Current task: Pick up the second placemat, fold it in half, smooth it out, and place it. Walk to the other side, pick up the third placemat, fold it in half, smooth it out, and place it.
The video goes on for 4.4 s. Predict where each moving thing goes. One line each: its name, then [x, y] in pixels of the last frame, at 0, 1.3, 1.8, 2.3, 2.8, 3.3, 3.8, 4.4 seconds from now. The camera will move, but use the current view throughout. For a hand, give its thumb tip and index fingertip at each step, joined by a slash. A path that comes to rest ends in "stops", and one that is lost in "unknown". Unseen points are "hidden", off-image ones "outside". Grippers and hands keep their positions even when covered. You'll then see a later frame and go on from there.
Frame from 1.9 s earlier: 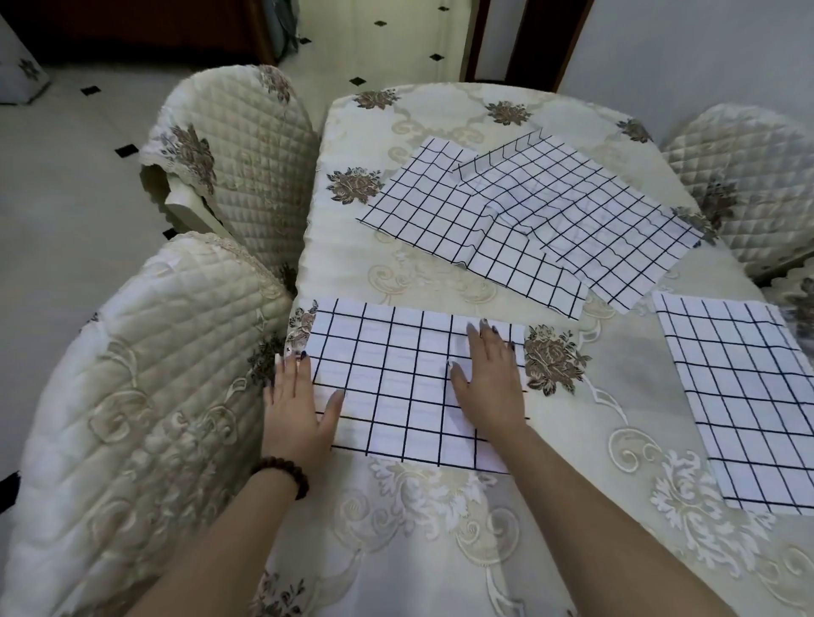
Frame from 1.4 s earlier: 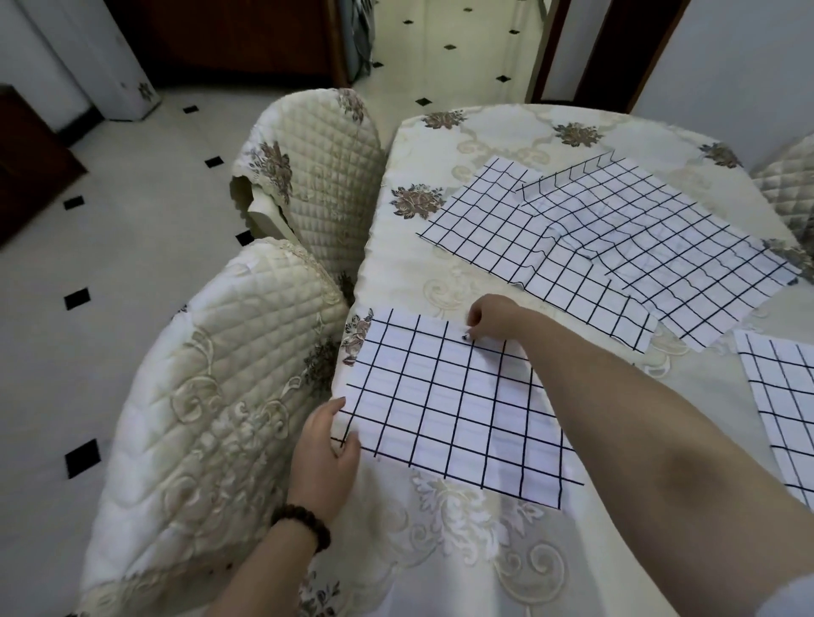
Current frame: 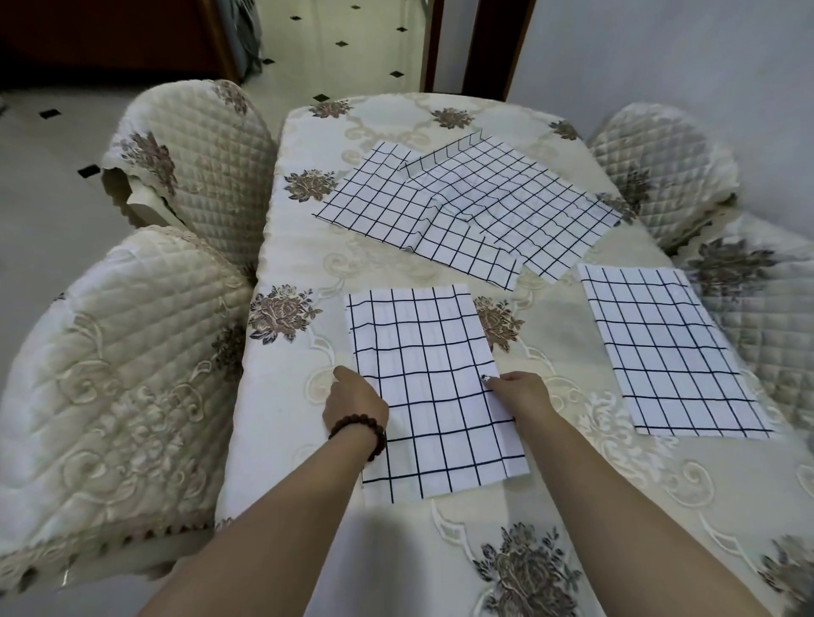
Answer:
white black-grid placemat: [426, 382] [338, 357] [335, 366] [330, 361] stops
left hand: [364, 399]/[349, 383] [270, 371]/[259, 378] [264, 381]/[254, 390] [175, 354]/[203, 354] outside outside outside outside
right hand: [486, 380]/[493, 387] [403, 350]/[405, 361] [408, 367]/[412, 375] [400, 347]/[382, 350] [83, 405]/[39, 431] outside outside outside

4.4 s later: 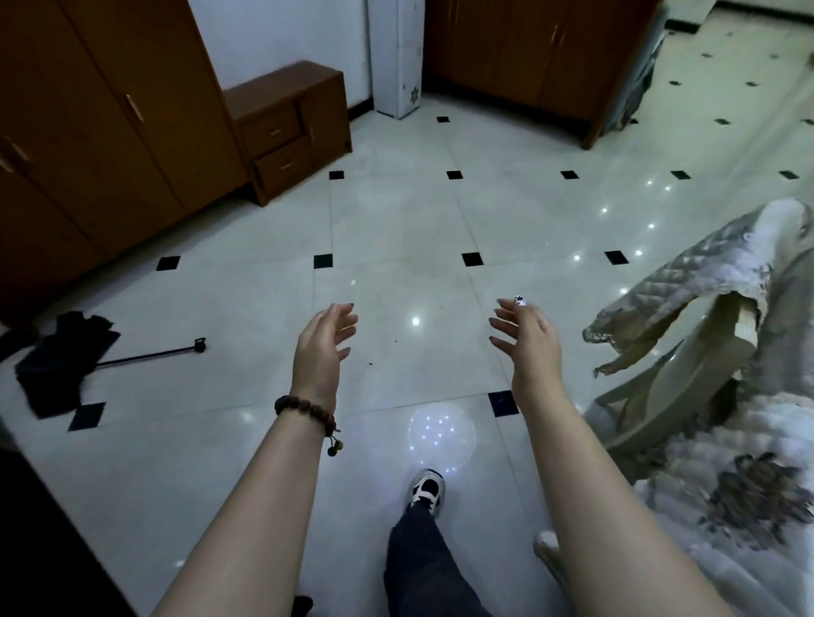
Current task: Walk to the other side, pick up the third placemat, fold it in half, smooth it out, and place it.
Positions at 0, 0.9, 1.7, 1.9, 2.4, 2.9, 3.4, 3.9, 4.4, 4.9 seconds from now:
left hand: [338, 300]/[362, 300] [515, 117]/[527, 122] [673, 76]/[682, 82] [741, 58]/[751, 65] outside outside outside outside outside outside
right hand: [517, 299]/[499, 298] [614, 155]/[602, 154] [751, 115]/[741, 112] outside/[809, 103] outside outside outside outside outside outside

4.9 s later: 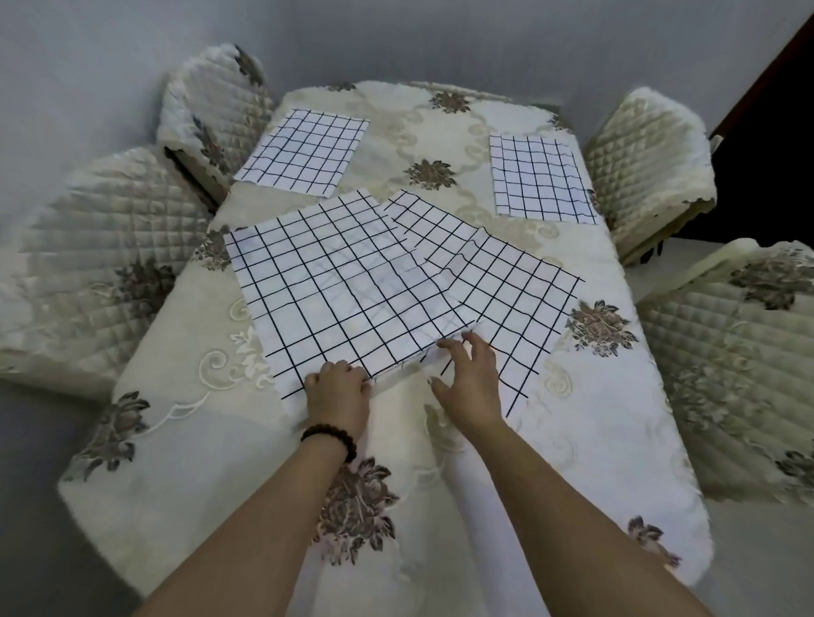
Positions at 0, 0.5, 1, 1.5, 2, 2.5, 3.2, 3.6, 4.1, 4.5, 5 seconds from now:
white black-grid placemat: [341, 290] [323, 287] [316, 285] [304, 262] [289, 222] [332, 264] [344, 339] [344, 336] [346, 360] [347, 367] [351, 366]
left hand: [365, 375]/[363, 382] [305, 364]/[299, 371] [218, 363]/[220, 365] [75, 236]/[47, 222] outside [58, 37]/[51, 46] [189, 218]/[203, 236] [223, 343]/[216, 331] [237, 414]/[227, 383] [235, 429]/[226, 390] [290, 319]/[292, 310]
right hand: [436, 378]/[440, 344] [414, 356]/[416, 356] [438, 328]/[436, 329] [462, 218]/[456, 205] outside [467, 51]/[463, 46] [448, 227]/[439, 230] [438, 337]/[433, 332] [449, 389]/[454, 383] [455, 397]/[461, 396] [381, 315]/[381, 307]

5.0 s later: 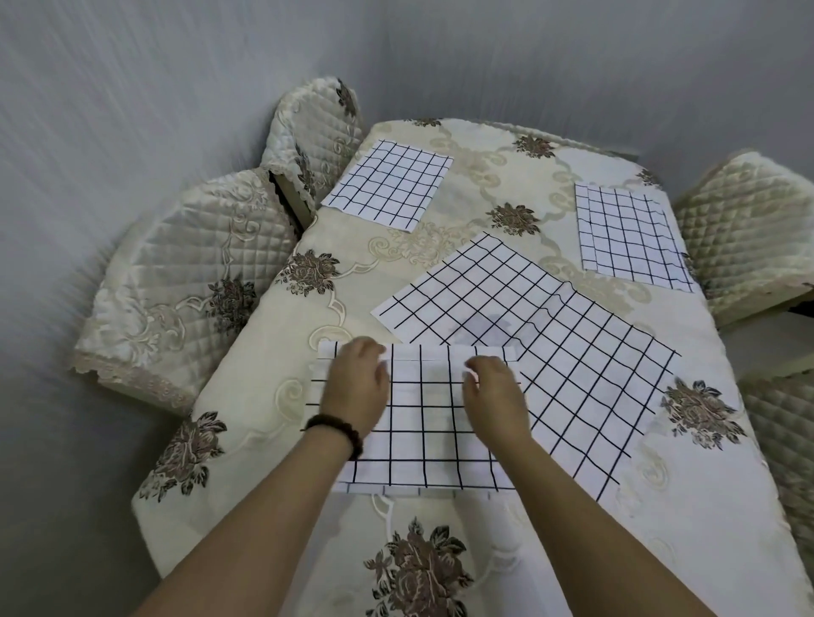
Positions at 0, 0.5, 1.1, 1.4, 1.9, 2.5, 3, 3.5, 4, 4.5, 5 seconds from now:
white black-grid placemat: [422, 413] [417, 413] [417, 411] [418, 417] [420, 419] [418, 417] [419, 417] [417, 417] [415, 418] [425, 420] [401, 383]
left hand: [378, 364]/[379, 352] [408, 383]/[394, 348] [376, 407]/[370, 368] [392, 452]/[385, 420] [346, 442]/[314, 400] [400, 434]/[388, 389] [378, 438]/[358, 399] [340, 439]/[306, 397] [340, 434]/[317, 397] [365, 422]/[381, 425] [389, 422]/[425, 424]
right hand: [471, 372]/[469, 361] [429, 377]/[446, 345] [429, 416]/[441, 381] [403, 453]/[417, 425] [479, 453]/[508, 413] [425, 442]/[441, 401] [428, 445]/[455, 403] [484, 446]/[512, 407] [442, 364]/[451, 341] [416, 352]/[416, 348] [419, 323]/[414, 329]

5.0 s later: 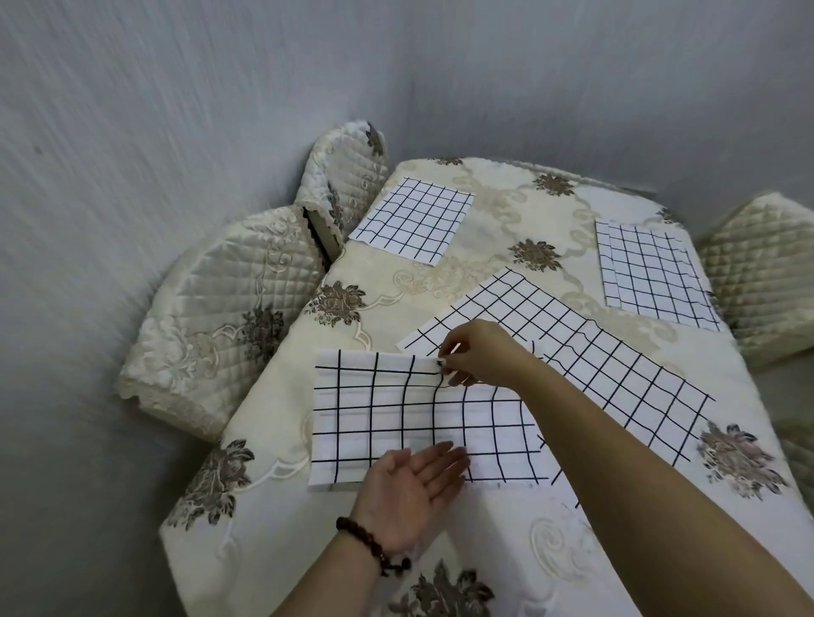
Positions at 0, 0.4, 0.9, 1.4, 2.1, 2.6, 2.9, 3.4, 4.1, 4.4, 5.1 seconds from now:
white black-grid placemat: [430, 417] [423, 446] [477, 506] [459, 487] [378, 366] [369, 370] [356, 367] [354, 364] [359, 365] [362, 357] [346, 361]
right hand: [449, 358]/[443, 363] [525, 408]/[518, 422] [562, 508]/[565, 514] [540, 484]/[540, 481] [444, 357]/[442, 356] [428, 363]/[428, 362] [420, 360]/[421, 369] [420, 355]/[422, 367] [378, 340]/[402, 333] [377, 309]/[400, 289] [367, 349]/[393, 324]

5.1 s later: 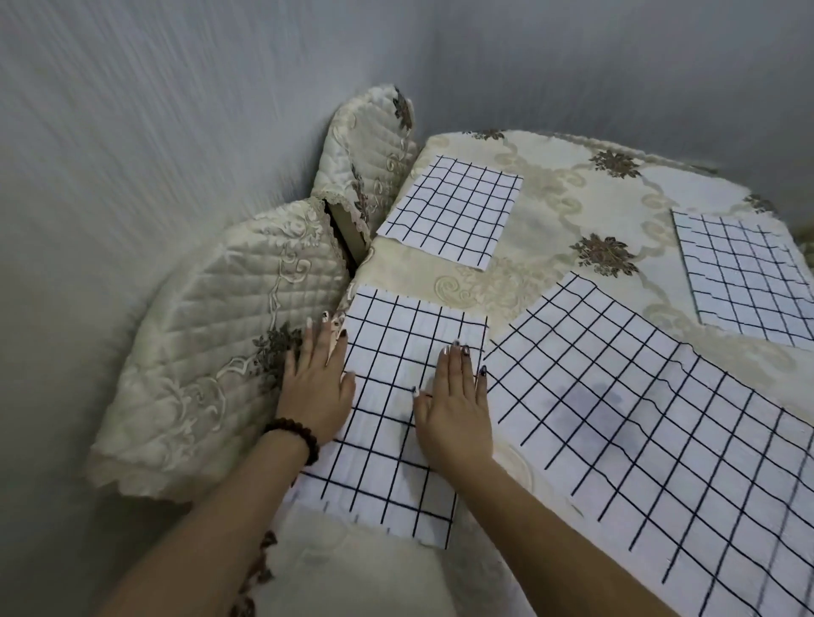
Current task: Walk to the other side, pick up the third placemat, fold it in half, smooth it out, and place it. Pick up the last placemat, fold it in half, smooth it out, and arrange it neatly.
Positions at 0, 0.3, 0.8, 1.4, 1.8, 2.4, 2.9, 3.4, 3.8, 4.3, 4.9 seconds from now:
white black-grid placemat: [649, 413] [649, 413] [649, 413] [649, 413] [628, 415] [666, 467] [687, 456] [800, 478] outside outside [799, 505]
left hand: [352, 376]/[344, 337] [359, 439]/[350, 393] [364, 440]/[331, 397] [503, 459]/[493, 424] [716, 616]/[708, 571] outside outside outside unknown
right hand: [418, 396]/[446, 356] [380, 463]/[405, 433] [407, 473]/[446, 439] [630, 524]/[663, 477] outside/[774, 570] outside outside outside unknown

